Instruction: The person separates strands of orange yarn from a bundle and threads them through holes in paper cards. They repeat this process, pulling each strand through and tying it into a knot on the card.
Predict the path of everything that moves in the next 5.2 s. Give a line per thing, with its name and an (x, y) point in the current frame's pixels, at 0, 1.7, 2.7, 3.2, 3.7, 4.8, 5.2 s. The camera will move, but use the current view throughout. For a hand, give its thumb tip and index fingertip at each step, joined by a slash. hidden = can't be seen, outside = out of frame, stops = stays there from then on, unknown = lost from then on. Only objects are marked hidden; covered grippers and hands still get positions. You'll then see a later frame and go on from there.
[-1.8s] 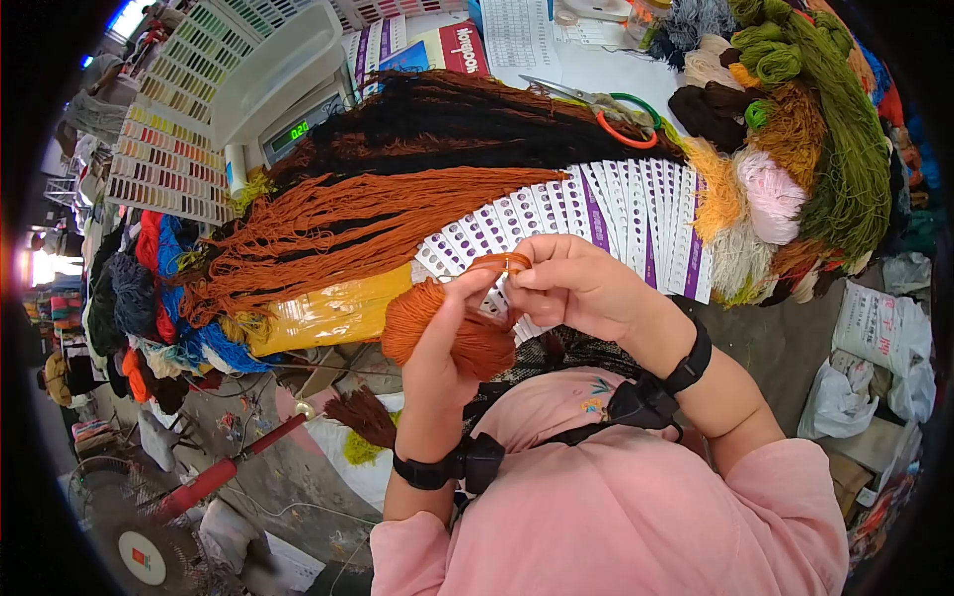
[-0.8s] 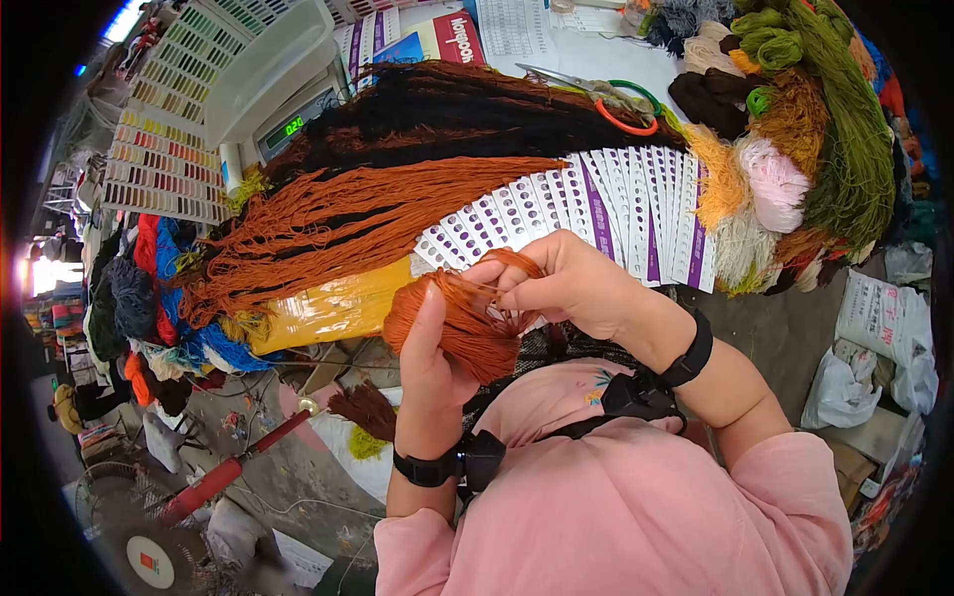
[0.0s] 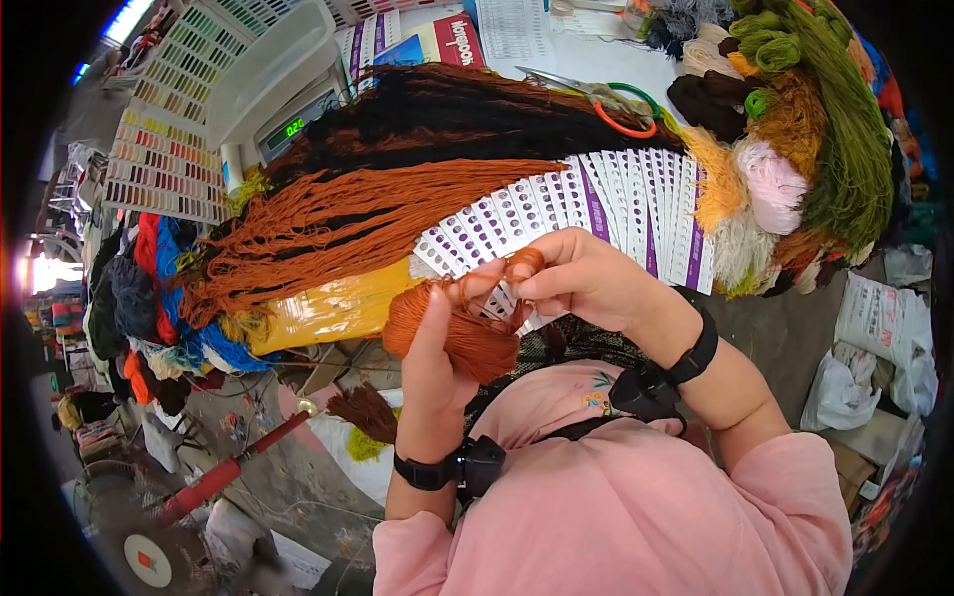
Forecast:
orange yarn bundle: (455, 331) (379, 351) (542, 181) (534, 167) (545, 166) (485, 252) (471, 285)
small bunch of orange yarn strands: (522, 262) (635, 208) (687, 133) (680, 137) (671, 141) hidden hidden
white and purple punched card: (587, 201) (587, 201) (602, 243) (600, 248) (598, 241) hidden hidden
left hand: (430, 291)/(482, 271) (273, 363)/(275, 356) (582, 180)/(584, 186) (574, 156)/(577, 158) (580, 144)/(587, 139) (499, 208)/(531, 197) (512, 257)/(529, 235)
right hand: (523, 284)/(525, 288) (797, 128)/(788, 126) (606, 166)/(611, 155) (605, 178)/(604, 159) (610, 166)/(608, 154) (567, 215)/(568, 216) (552, 258)/(545, 261)

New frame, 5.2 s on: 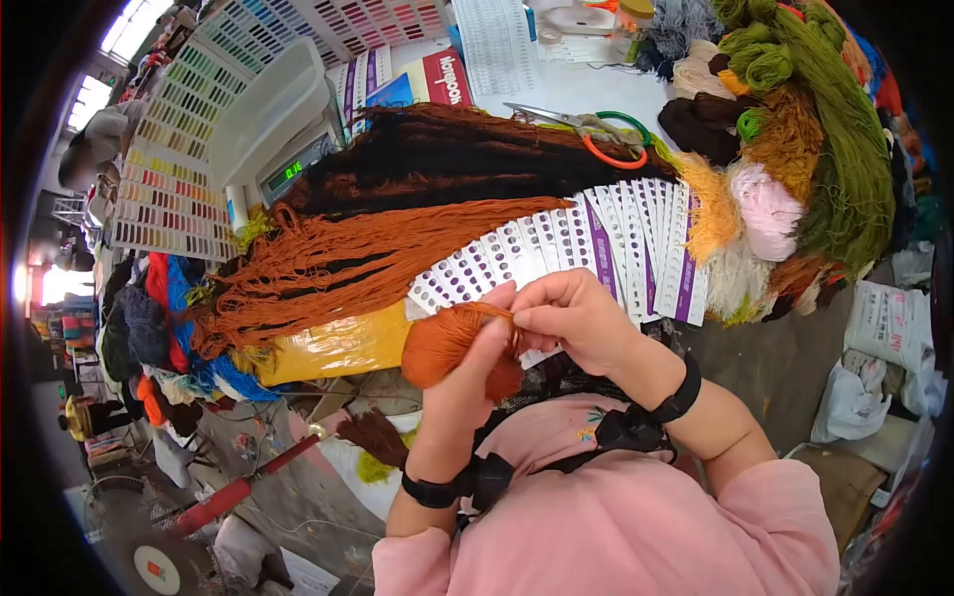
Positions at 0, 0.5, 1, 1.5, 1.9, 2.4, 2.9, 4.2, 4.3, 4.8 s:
orange yarn bundle: (447, 343) (435, 364) (428, 369) (427, 375) (420, 369) (435, 376) (435, 376) (437, 385) (439, 384) (426, 374)
small bunch of orange yarn strands: hidden hidden (489, 339) (485, 319) (478, 326) (479, 321) (486, 325) (473, 331) stops
left hand: (482, 317)/(504, 291) (460, 333)/(491, 309) (447, 337)/(489, 315) (445, 341)/(479, 317) (446, 336)/(473, 321) (404, 335)/(461, 317) (405, 334)/(469, 318) (408, 345)/(458, 323) (411, 342)/(469, 321) (438, 344)/(468, 318)
right hand: (521, 316)/(514, 320) (510, 335)/(504, 343) (505, 334)/(490, 341) (487, 346)/(476, 350) (488, 340)/(477, 344) (494, 335)/(483, 339) (483, 352)/(475, 355) (489, 344)/(478, 348) (483, 357)/(479, 359) (489, 343)/(483, 356)

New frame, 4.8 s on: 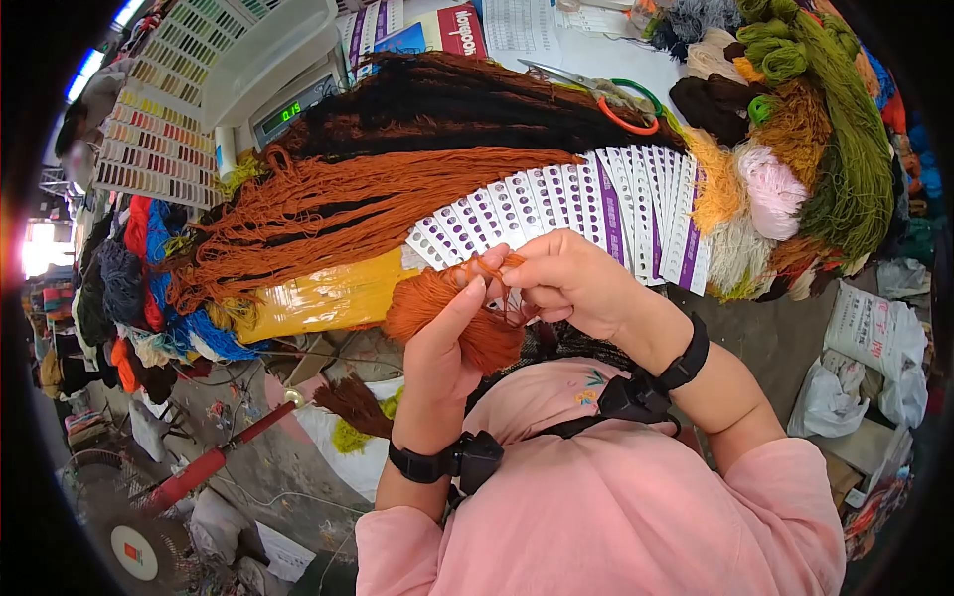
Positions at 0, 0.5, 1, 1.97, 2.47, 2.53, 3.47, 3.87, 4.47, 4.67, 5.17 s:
orange yarn bundle: (440, 313) (459, 324) (461, 325) (368, 343) (393, 253) (458, 221) (558, 167) (555, 162) (521, 204) (401, 234) (276, 324)
small bunch of orange yarn strands: (504, 264) (521, 262) (524, 278) (660, 243) (847, 195) (818, 194) (706, 190) (698, 189) (602, 153) (484, 149) hidden
white and purple punched card: hidden (616, 220) (616, 220) (616, 220) (616, 220) (616, 220) (636, 216) (640, 213) (645, 220) (645, 222) (633, 229)
left hand: (458, 278)/(490, 253) (447, 275)/(491, 259) (438, 279)/(490, 261) (255, 339)/(255, 338) (351, 175)/(363, 175) (449, 127)/(430, 157) (594, 158)/(599, 166) (585, 143)/(587, 146) (522, 128)/(515, 144) (340, 116)/(341, 126) (271, 290)/(301, 283)
right hand: (515, 279)/(507, 294) (518, 281)/(523, 294) (519, 324)/(514, 321) (814, 193)/(800, 182) (788, 123)/(781, 121) (725, 122)/(721, 121) (620, 177)/(618, 153) (621, 174)/(622, 153) (605, 176)/(611, 152) (606, 175)/(612, 150) (603, 180)/(609, 159)

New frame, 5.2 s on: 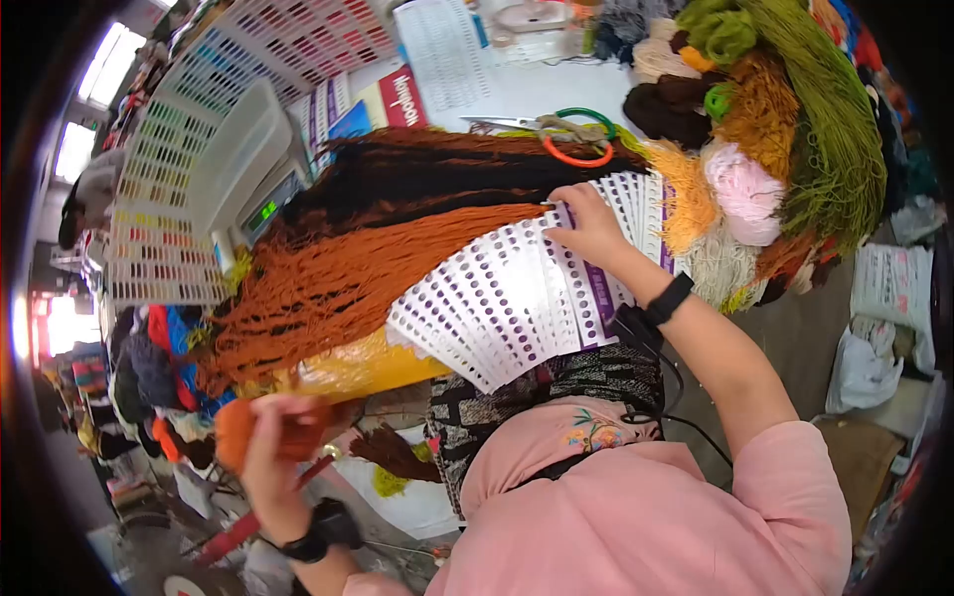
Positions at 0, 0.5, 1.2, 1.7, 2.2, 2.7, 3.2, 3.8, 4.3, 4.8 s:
orange yarn bundle: (273, 429) (420, 394) (416, 405) (413, 408) (414, 409) (415, 411) (415, 412) (423, 411) (408, 396) (336, 425)
small bunch of orange yarn strands: hidden hidden (440, 344) (441, 354) (450, 359) (460, 361) (465, 361) (453, 356) (516, 369) (826, 252)
white and purple punched card: (587, 280) (545, 288) hidden hidden hidden hidden hidden hidden hidden hidden
left hand: (263, 406)/(285, 395) (395, 366)/(449, 331) (390, 372)/(440, 343) (391, 378)/(436, 347) (404, 379)/(431, 362) (404, 378)/(438, 364) (396, 379)/(429, 364) (406, 382)/(434, 347) (342, 357)/(352, 377) (240, 383)/(250, 368)
right hand: (552, 233)/(555, 209) (464, 362)/(459, 365) (464, 359)/(457, 364) (452, 378)/(444, 382) (463, 368)/(459, 368) (458, 399)/(458, 396) (465, 381)/(465, 384) (441, 378)/(439, 382) (584, 338)/(571, 339) (910, 185)/(902, 170)

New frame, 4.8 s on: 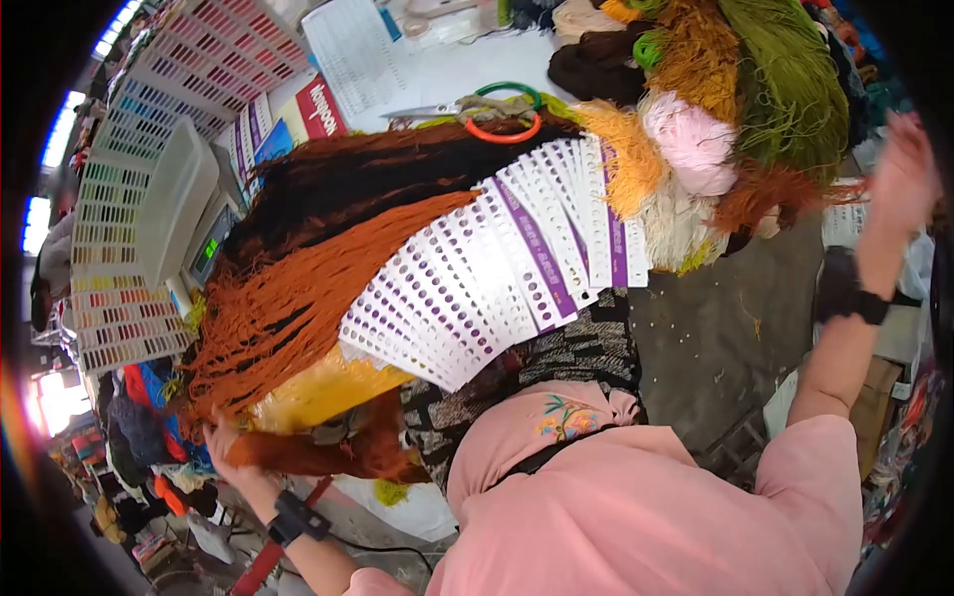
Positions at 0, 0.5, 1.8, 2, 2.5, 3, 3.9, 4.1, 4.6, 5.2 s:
orange yarn bundle: (313, 451) (458, 210) (451, 210) (452, 220) (274, 366) (375, 382) (342, 426) (346, 422) (363, 433) (363, 425)
small bunch of orange yarn strands: (790, 194) (634, 179) (636, 187) (628, 189) (339, 231) hidden hidden hidden hidden hidden
white and purple punched card: (534, 253) (544, 242) (551, 231) (560, 233) (548, 247) hidden hidden hidden hidden hidden
left hand: (215, 428)/(220, 412) (508, 189)/(510, 192) (486, 177)/(498, 169) (487, 187)/(479, 187) (168, 305)/(175, 298) (342, 347)/(393, 313) (352, 397)/(375, 364) (356, 398)/(380, 367) (334, 410)/(369, 361) (363, 402)/(380, 369)
right hand: (877, 113)/(866, 98) (522, 174)/(526, 167) (530, 181)/(518, 164) (516, 190)/(511, 165) (500, 199)/(500, 172) (419, 320)/(420, 321) (385, 394)/(379, 398) (388, 395)/(382, 399) (382, 394)/(379, 396) (391, 396)/(384, 398)

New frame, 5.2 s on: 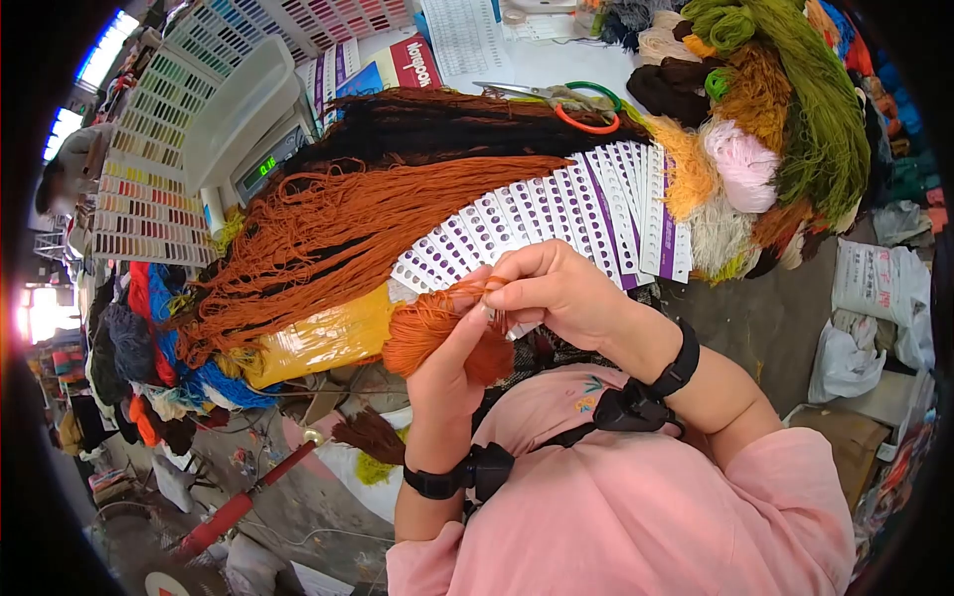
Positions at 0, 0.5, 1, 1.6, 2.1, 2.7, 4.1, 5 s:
orange yarn bundle: (440, 334) (452, 342) (449, 340) (470, 344) (447, 332) (440, 336) (459, 343) (370, 371)
small bunch of orange yarn strands: (492, 285) (503, 295) (502, 290) (506, 282) (500, 269) (494, 277) (508, 279) (674, 242)
left hand: (450, 306)/(472, 280) (417, 301)/(479, 278) (417, 302)/(481, 279) (439, 308)/(489, 265) (457, 304)/(482, 277) (452, 304)/(470, 282) (432, 311)/(477, 269) (254, 394)/(255, 386)
right hand: (496, 293)/(488, 295) (495, 327)/(507, 331) (493, 316)/(489, 321) (491, 307)/(485, 315) (507, 290)/(486, 290) (498, 305)/(484, 307) (504, 305)/(500, 311) (805, 188)/(802, 187)

